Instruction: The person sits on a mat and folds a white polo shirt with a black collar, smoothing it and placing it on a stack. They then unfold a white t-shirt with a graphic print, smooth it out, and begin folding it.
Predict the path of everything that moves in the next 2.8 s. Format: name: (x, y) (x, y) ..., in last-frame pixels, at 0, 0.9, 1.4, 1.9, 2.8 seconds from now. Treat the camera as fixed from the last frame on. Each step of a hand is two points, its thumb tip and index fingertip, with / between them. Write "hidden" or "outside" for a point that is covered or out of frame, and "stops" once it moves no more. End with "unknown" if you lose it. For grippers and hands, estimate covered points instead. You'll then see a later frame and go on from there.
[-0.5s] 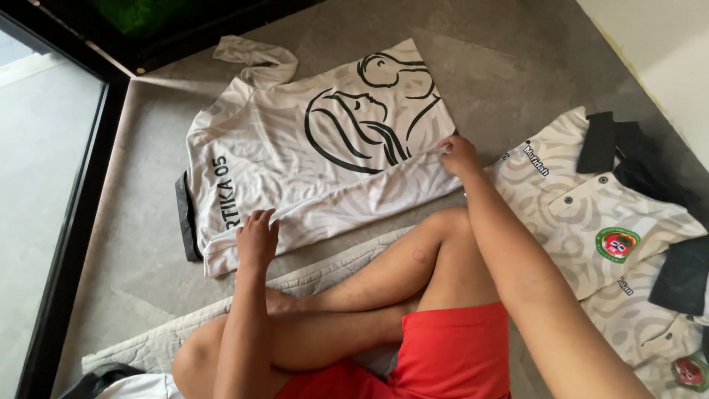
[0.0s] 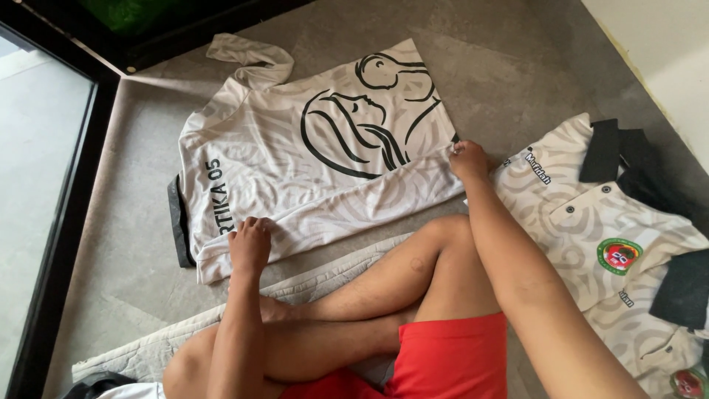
white long-sleeve shirt with mother-and-baby graphic: (319, 158) (316, 162) (319, 172) (316, 180) (308, 173)
left hand: (265, 232)/(266, 223) (271, 235)/(259, 222) (270, 252)/(254, 245) (271, 255)/(256, 250) (258, 238)/(246, 240)
right hand: (451, 154)/(453, 149) (359, 238)/(347, 226) (378, 233)/(373, 231) (374, 246)/(374, 239) (358, 245)/(367, 238)

